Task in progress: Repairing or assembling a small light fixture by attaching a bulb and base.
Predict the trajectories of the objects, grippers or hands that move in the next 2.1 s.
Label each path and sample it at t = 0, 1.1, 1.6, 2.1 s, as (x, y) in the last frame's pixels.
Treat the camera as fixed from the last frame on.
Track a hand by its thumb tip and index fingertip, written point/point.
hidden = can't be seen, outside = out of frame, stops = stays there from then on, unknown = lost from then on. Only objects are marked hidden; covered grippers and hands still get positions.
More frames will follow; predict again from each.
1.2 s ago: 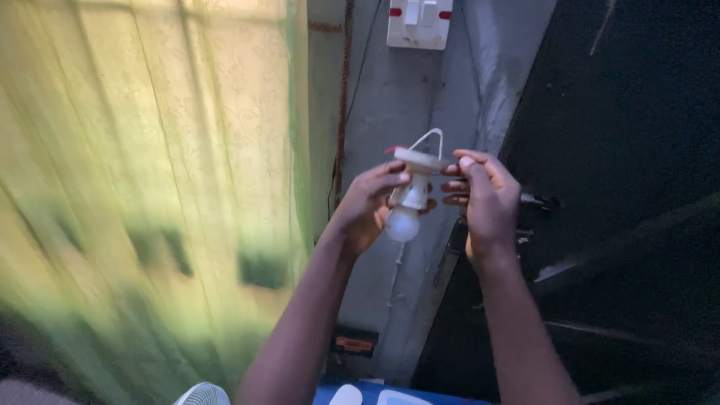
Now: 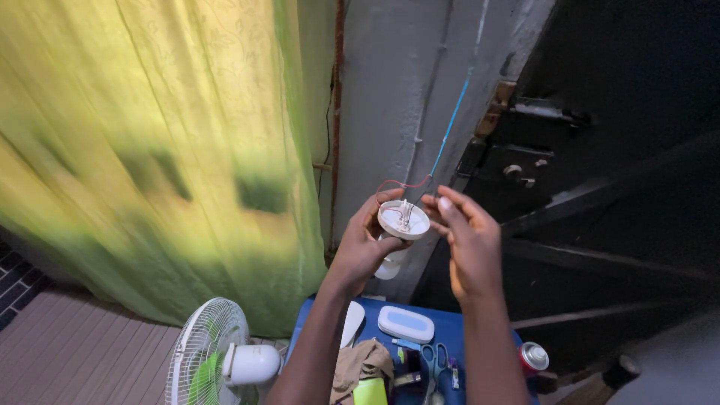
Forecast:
left hand: (408, 246)/(401, 193) (415, 206)/(415, 201) (416, 212)/(417, 205) (412, 212)/(410, 207)
right hand: (444, 201)/(437, 189) (443, 191)/(444, 182) (439, 202)/(444, 186) (444, 178)/(434, 186)

